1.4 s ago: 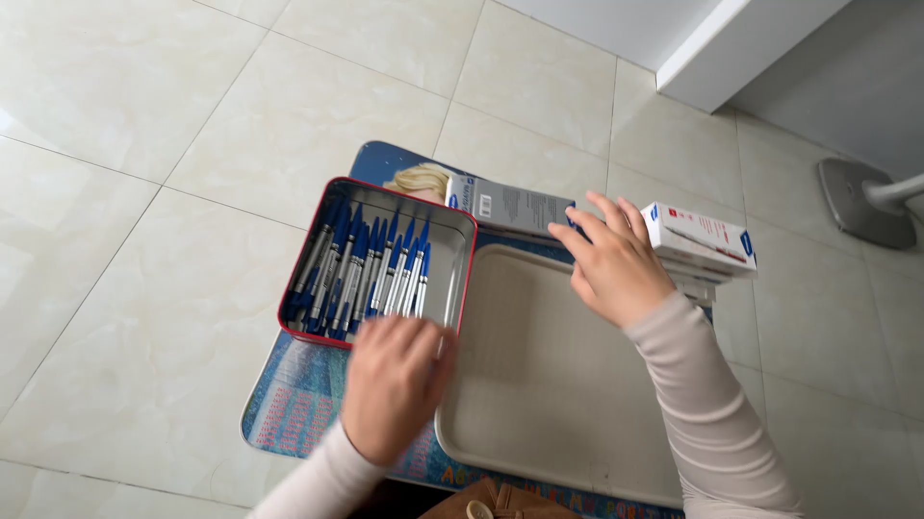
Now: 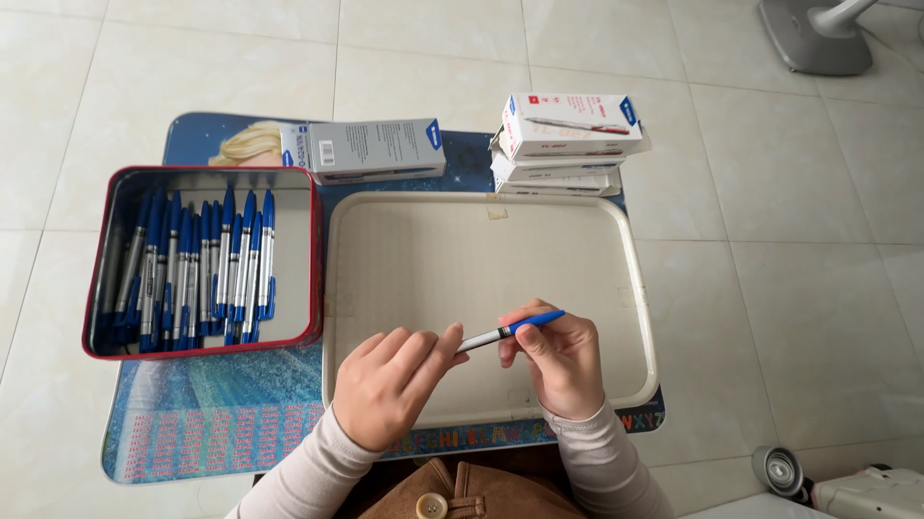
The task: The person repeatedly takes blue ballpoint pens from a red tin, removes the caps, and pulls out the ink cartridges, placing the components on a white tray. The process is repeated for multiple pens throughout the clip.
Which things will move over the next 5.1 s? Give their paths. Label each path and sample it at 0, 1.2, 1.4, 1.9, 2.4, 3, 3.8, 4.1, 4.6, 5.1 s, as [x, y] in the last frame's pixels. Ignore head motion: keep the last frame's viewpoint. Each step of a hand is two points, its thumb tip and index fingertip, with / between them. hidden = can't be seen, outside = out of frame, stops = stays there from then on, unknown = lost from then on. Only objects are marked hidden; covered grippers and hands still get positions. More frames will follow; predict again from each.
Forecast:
white pen barrel with blue clip: [481, 340] [445, 344] [441, 342] [449, 336] [443, 339] [411, 335] [405, 403] stops
blue pen cap: [537, 320] [491, 339] [488, 336] [494, 333] [489, 338] [531, 339] [566, 344] [627, 241] [637, 263] [598, 381]
thin white ink cartridge: hidden hidden hidden hidden hidden [480, 323] [398, 284] [370, 272] [361, 269] [356, 262]
left hand: [465, 353]/[458, 330] [435, 348]/[431, 337] [431, 346]/[427, 335] [433, 345]/[430, 331] [434, 342]/[420, 337] [407, 344]/[403, 332] [389, 341]/[389, 356] [373, 307]/[373, 329] [382, 319]/[369, 341] [405, 347]/[393, 348]
right hand: [521, 330]/[503, 326] [484, 342]/[475, 336] [482, 343]/[473, 327] [488, 334]/[475, 325] [480, 341]/[471, 330] [504, 328]/[498, 325] [532, 346]/[527, 341] [608, 232]/[606, 231] [613, 259]/[630, 243] [591, 385]/[584, 377]

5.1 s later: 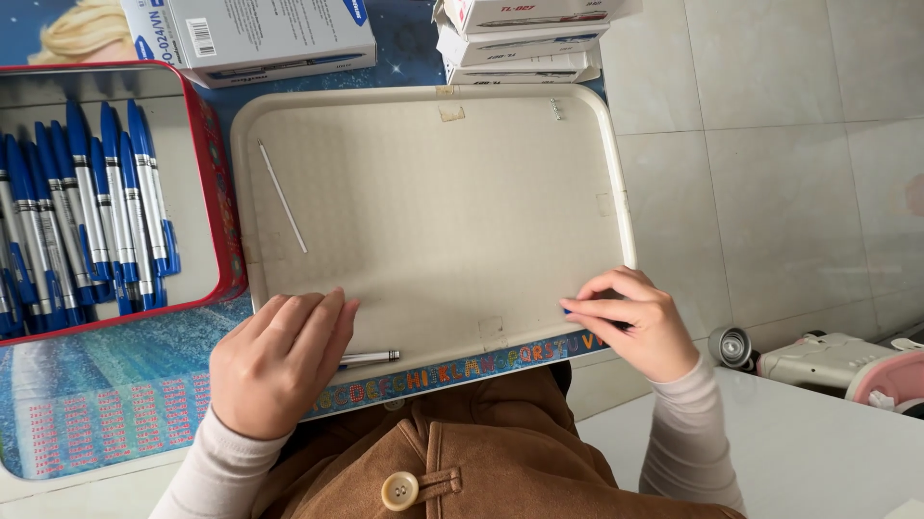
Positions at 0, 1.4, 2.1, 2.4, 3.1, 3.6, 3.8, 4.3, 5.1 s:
blue pen cap: [577, 311] [603, 306] stops
white pen barrel with blue clip: hidden [405, 332] [396, 322] [391, 322] [389, 320] [391, 321] [389, 321] [387, 318] [354, 333]
blue pen cap: hidden [469, 346] [436, 318] [435, 318] [439, 312] [439, 314] [436, 315] [438, 312] [499, 297]
left hand: [353, 300]/[338, 304] [332, 341]/[355, 322] [363, 336]/[358, 327] [359, 333]/[356, 323] [360, 334]/[353, 327] [365, 335]/[358, 328] [367, 337]/[354, 327] [359, 337]/[373, 315] [333, 343]/[327, 339]
right hand: [570, 313]/[562, 307] [461, 344]/[439, 316] [428, 324]/[423, 305] [426, 318]/[418, 305] [425, 322]/[419, 302] [430, 314]/[422, 305] [431, 313]/[423, 305] [432, 309]/[426, 300] [468, 292]/[458, 284]

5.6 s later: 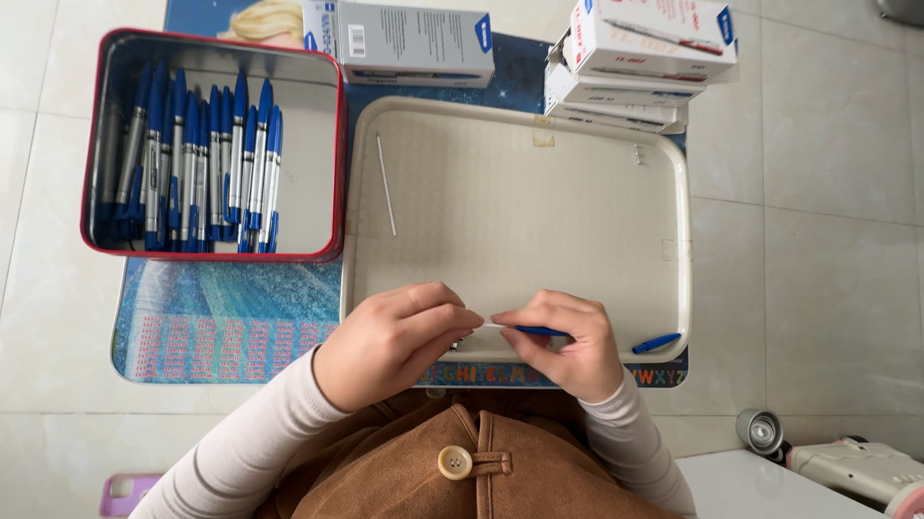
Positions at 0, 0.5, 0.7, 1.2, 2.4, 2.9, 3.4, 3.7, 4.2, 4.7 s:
blue pen cap: [541, 332] [699, 198] [677, 172] [672, 261] hidden [672, 342] stops
thin white ink cartridge: [492, 326] [438, 206] [421, 193] stops
white pen barrel with blue clip: hidden hidden hidden hidden hidden [465, 271] [500, 329] [496, 306] [485, 296] [485, 295]
blue pen cap: hidden hidden hidden hidden hidden [531, 249] [568, 331] [532, 308] [537, 301] [532, 300]
left hand: [466, 324]/[475, 326] [423, 257]/[431, 259] [406, 250]/[417, 256] [433, 260]/[429, 264] [294, 220]/[281, 215] [432, 290]/[432, 293] [494, 342]/[462, 335] [486, 315]/[481, 296] [475, 303]/[474, 287] [477, 301]/[475, 283]
right hand: [499, 328]/[495, 321] [672, 186]/[671, 180] [657, 164]/[654, 156] [647, 258]/[650, 252] [572, 318]/[567, 292] [579, 321]/[550, 279] [549, 334]/[537, 327] [529, 314]/[518, 302] [516, 311]/[512, 276] [515, 303]/[506, 289]

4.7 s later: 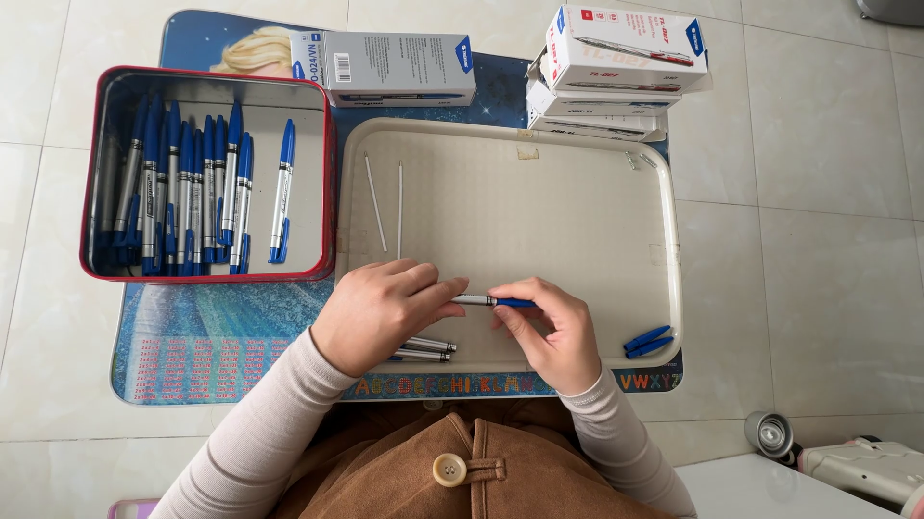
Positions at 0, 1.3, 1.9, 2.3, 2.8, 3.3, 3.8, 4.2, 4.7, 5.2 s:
white pen barrel with blue clip: [469, 300] [468, 305] [433, 325] [434, 327] stops
blue pen cap: [517, 303] [529, 321] [559, 313] [545, 338] [586, 343] [699, 296] [682, 203] [684, 194] [667, 323] [651, 326]
thin white ink cartridge: hidden hidden [490, 298] [491, 332] [523, 342] [434, 224] [392, 193] [397, 184] stops
left hand: [462, 306]/[460, 288] [458, 305]/[451, 295] [426, 321]/[416, 320] [467, 334]/[473, 332] [495, 346]/[497, 347] [437, 286]/[439, 283] [393, 267]/[395, 271] [399, 273]/[407, 274] [438, 327]/[423, 306] [296, 211]/[278, 199]
right hand: [500, 306]/[491, 294] [494, 314]/[488, 309] [520, 306]/[521, 307] [508, 335]/[511, 331] [542, 339]/[542, 336] [651, 280]/[648, 279] [652, 196]/[654, 192] [657, 187]/[661, 172] [628, 322]/[631, 311] [657, 301]/[645, 291]

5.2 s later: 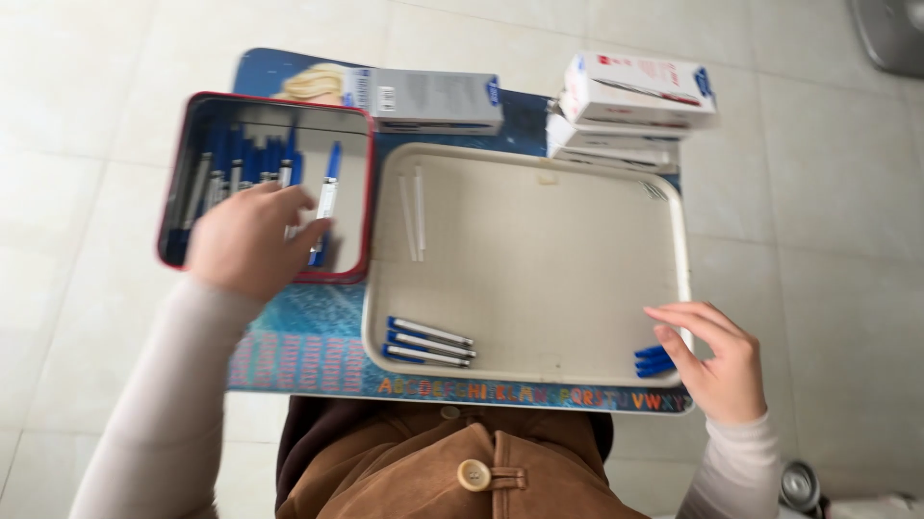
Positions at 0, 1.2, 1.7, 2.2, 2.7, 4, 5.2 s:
white pen barrel with blue clip: [323, 216] [491, 298] [478, 304] [478, 308] [478, 306] [475, 307] [443, 326]
blue pen cap: [333, 160] [542, 291] [531, 309] [529, 316] [527, 309] [526, 313] [562, 314]
left hand: [324, 226]/[310, 214] [469, 310]/[471, 295] [456, 299]/[456, 297] [457, 303]/[458, 299] [461, 304]/[460, 300] [457, 304]/[456, 300] [424, 315]/[420, 317]
right hand: [659, 325]/[648, 315] [535, 290]/[525, 285] [515, 310]/[505, 299] [517, 316]/[500, 307] [509, 312]/[500, 302] [504, 318]/[498, 303] [529, 306]/[533, 304]

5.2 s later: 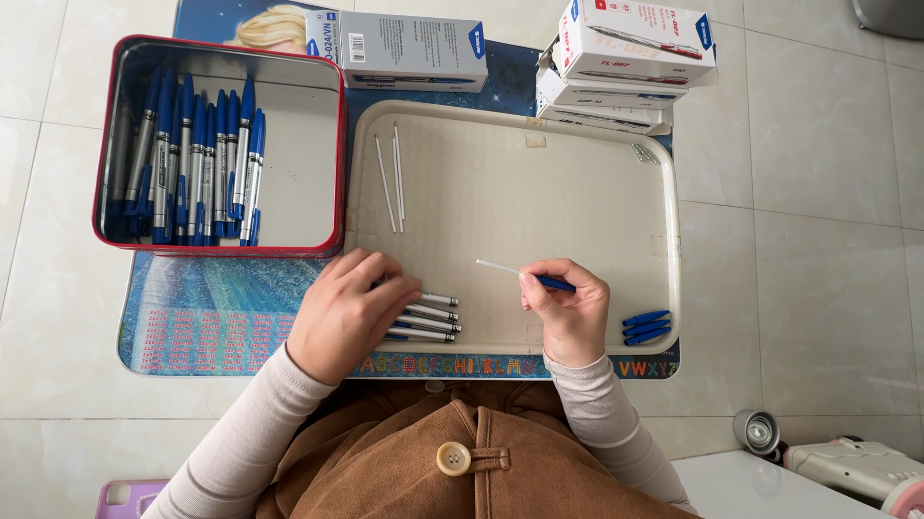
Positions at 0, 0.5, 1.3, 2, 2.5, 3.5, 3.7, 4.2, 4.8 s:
blue pen cap: [556, 284] [529, 297] [695, 201] [678, 186] [654, 290] hidden hidden [650, 305] [650, 305]
thin white ink cartridge: [500, 267] [478, 295] [407, 171] [410, 173] [401, 170] stops
blue and white ballpoint pen: [253, 177] [253, 177] [253, 177] [253, 177] [253, 177] [268, 149] [257, 114] [495, 263] [484, 272]
left hand: [413, 288]/[409, 290] [451, 299]/[457, 292] [406, 237]/[408, 243] [408, 230]/[415, 230] [414, 239]/[414, 239] [277, 175]/[255, 189] [255, 156]/[236, 159] [459, 263]/[464, 259] [465, 273]/[459, 260]
right hand: [522, 276]/[526, 274] [492, 298]/[500, 290] [659, 192]/[666, 188] [667, 181]/[662, 177] [645, 291]/[643, 284] [595, 300]/[585, 293] [559, 311]/[546, 307] [516, 260]/[507, 248] [486, 279]/[482, 256]

